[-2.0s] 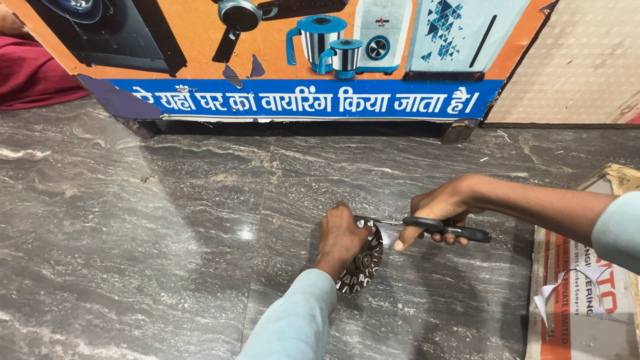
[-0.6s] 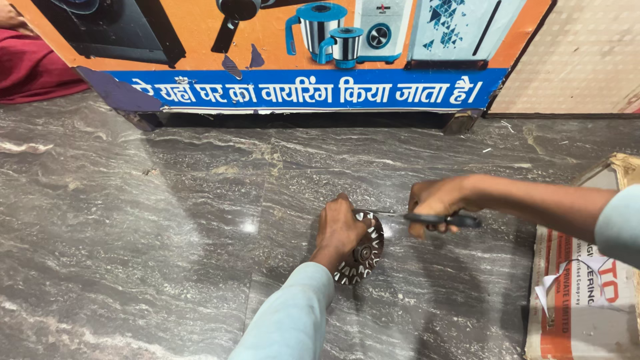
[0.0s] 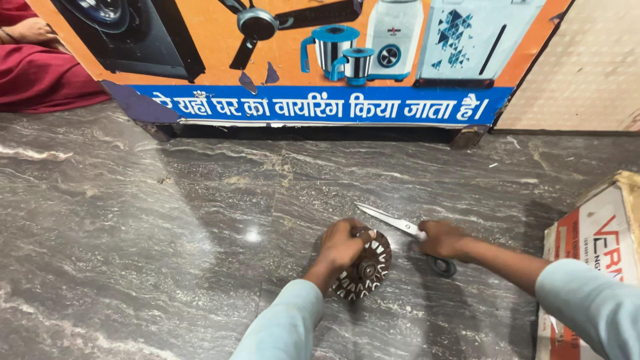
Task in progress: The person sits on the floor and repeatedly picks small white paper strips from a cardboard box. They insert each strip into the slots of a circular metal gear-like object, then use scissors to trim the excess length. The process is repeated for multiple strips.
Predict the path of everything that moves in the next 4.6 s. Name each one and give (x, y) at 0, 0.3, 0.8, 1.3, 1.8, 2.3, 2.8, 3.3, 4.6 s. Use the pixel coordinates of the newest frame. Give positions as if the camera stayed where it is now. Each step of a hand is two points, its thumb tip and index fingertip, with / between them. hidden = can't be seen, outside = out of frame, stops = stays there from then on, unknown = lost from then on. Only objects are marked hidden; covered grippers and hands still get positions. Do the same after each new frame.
round slotted metal stator: (362, 265) (370, 273) (367, 277) stops
left hand: (373, 234)/(362, 230) (361, 227)/(367, 238) (362, 238)/(368, 247) (363, 237)/(360, 243) (365, 234)/(367, 247) (366, 231)/(368, 244) (365, 235)/(365, 245) (364, 234)/(365, 242) (359, 228)/(359, 243)
right hand: (414, 251)/(416, 238) (385, 237)/(373, 244) (379, 246)/(369, 246) (378, 246)/(372, 251) (378, 238)/(371, 248) (379, 240)/(372, 246) (378, 244)/(372, 249) (377, 247)/(372, 247) (376, 243)/(372, 241)

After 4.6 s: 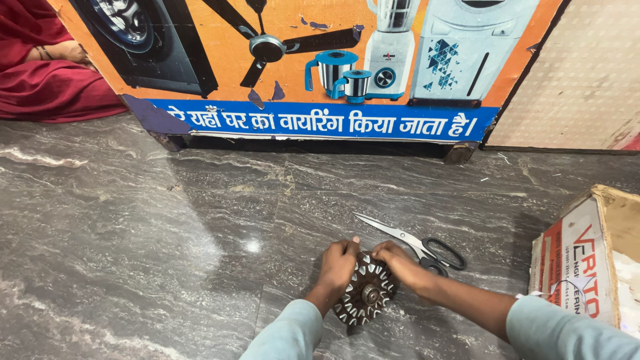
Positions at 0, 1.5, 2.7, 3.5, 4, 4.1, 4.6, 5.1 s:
black-handled scissors: (412, 241) (412, 241) (412, 241) (417, 247) (409, 252) (411, 253) (408, 258) (393, 277)
round slotted metal stator: (364, 289) (364, 289) (366, 289) (368, 287) (368, 281) (368, 279) (345, 292) (329, 292)
left hand: (357, 238)/(356, 254) (367, 271)/(354, 256) (373, 263)/(359, 252) (394, 253)/(369, 251) (397, 264)/(374, 253) (397, 264)/(376, 251) (375, 281)/(353, 267) (356, 273)/(342, 256)
right hand: (373, 254)/(370, 252) (387, 264)/(376, 250) (445, 263)/(446, 257) (433, 284)/(437, 271) (406, 278)/(427, 279) (403, 271)/(426, 281) (403, 269)/(423, 283) (381, 264)/(408, 296)

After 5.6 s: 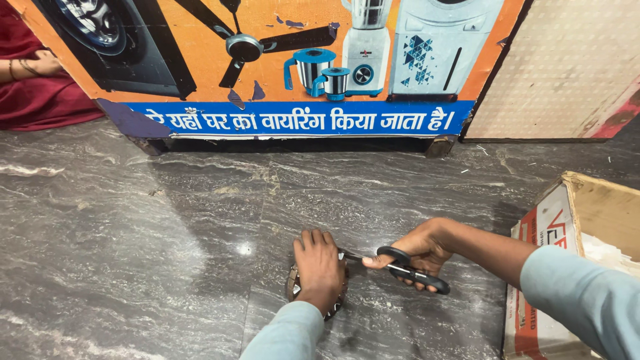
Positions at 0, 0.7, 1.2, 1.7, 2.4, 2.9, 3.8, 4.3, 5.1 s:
right hand: (366, 262)/(402, 275) (363, 263)/(399, 279) (366, 263)/(404, 277) (361, 263)/(400, 275) (368, 261)/(400, 272) (363, 261)/(399, 276) (371, 270)/(382, 270) (388, 273)/(394, 273) (380, 271)/(384, 272)

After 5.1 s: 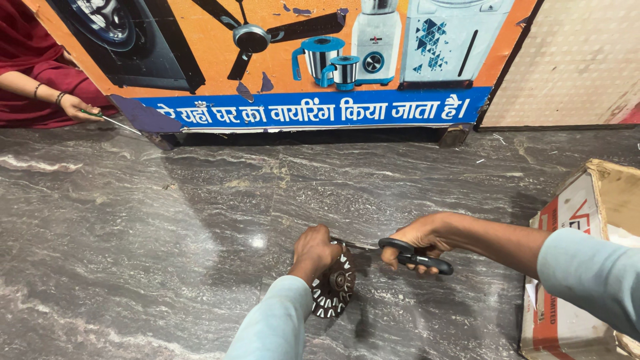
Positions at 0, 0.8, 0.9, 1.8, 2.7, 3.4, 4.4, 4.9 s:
left hand: (343, 250)/(326, 240) (351, 252)/(333, 241) (352, 253)/(335, 243) (354, 250)/(334, 240) (355, 257)/(340, 246) (360, 255)/(342, 247) (356, 258)/(338, 251) (353, 255)/(336, 240)
right hand: (392, 263)/(396, 264) (370, 247)/(413, 269) (366, 245)/(410, 267) (391, 267)/(406, 270) (372, 277)/(396, 282) (389, 260)/(412, 274) (384, 265)/(412, 273) (376, 274)/(397, 270)

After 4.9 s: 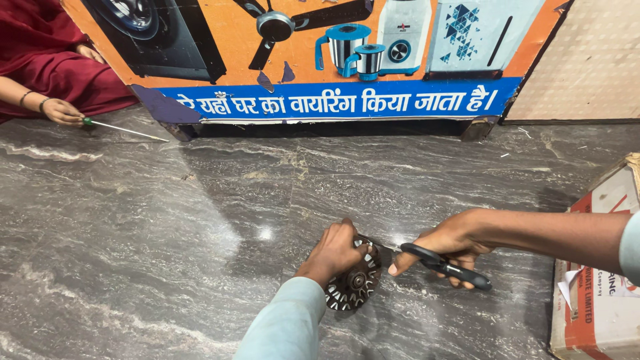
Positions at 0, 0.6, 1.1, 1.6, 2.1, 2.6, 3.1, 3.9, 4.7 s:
black-handled scissors: (412, 255) (408, 255) (410, 258) (419, 237) (434, 235) stops
round slotted metal stator: (349, 274) (352, 274) (353, 274) (354, 275) (388, 272) (381, 277) (383, 278) stops
left hand: (369, 249)/(351, 234) (372, 250)/(353, 234) (373, 249)/(353, 234) (374, 248)/(363, 234) (386, 222)/(388, 236) (381, 235)/(388, 241) (386, 234)/(393, 241) (383, 231)/(375, 239) (385, 232)/(380, 242)
right hand: (395, 268)/(414, 265) (397, 273)/(414, 271) (412, 279)/(426, 264) (433, 257)/(441, 250) (406, 235)/(398, 241) (397, 245)/(384, 242) stops

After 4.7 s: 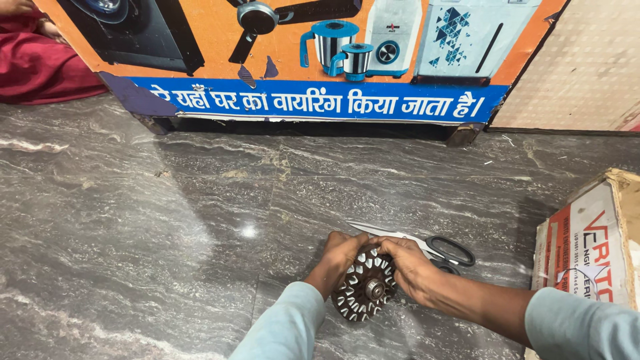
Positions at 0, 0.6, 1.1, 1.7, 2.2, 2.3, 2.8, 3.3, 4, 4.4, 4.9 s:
round slotted metal stator: (365, 284) (367, 282) (364, 284) (366, 278) (365, 281) (363, 280) (361, 279) (361, 280) (361, 280) (360, 279) (364, 271)
left hand: (368, 235)/(362, 245) (368, 234)/(361, 242) (363, 234)/(359, 246) (379, 251)/(370, 242) (375, 254)/(368, 247) (373, 255)/(366, 246) (363, 256)/(363, 246) (354, 243)/(357, 243) (354, 242)/(353, 244) (345, 236)/(349, 245) (362, 223)/(350, 230)
right hand: (378, 249)/(369, 248) (385, 249)/(373, 247) (379, 252)/(367, 247) (378, 258)/(377, 246) (378, 260)/(376, 254) (378, 260)/(375, 253) (372, 260)/(368, 248) (373, 260)/(363, 242) (372, 255)/(361, 244) (372, 254)/(367, 245) (406, 262)/(398, 256)

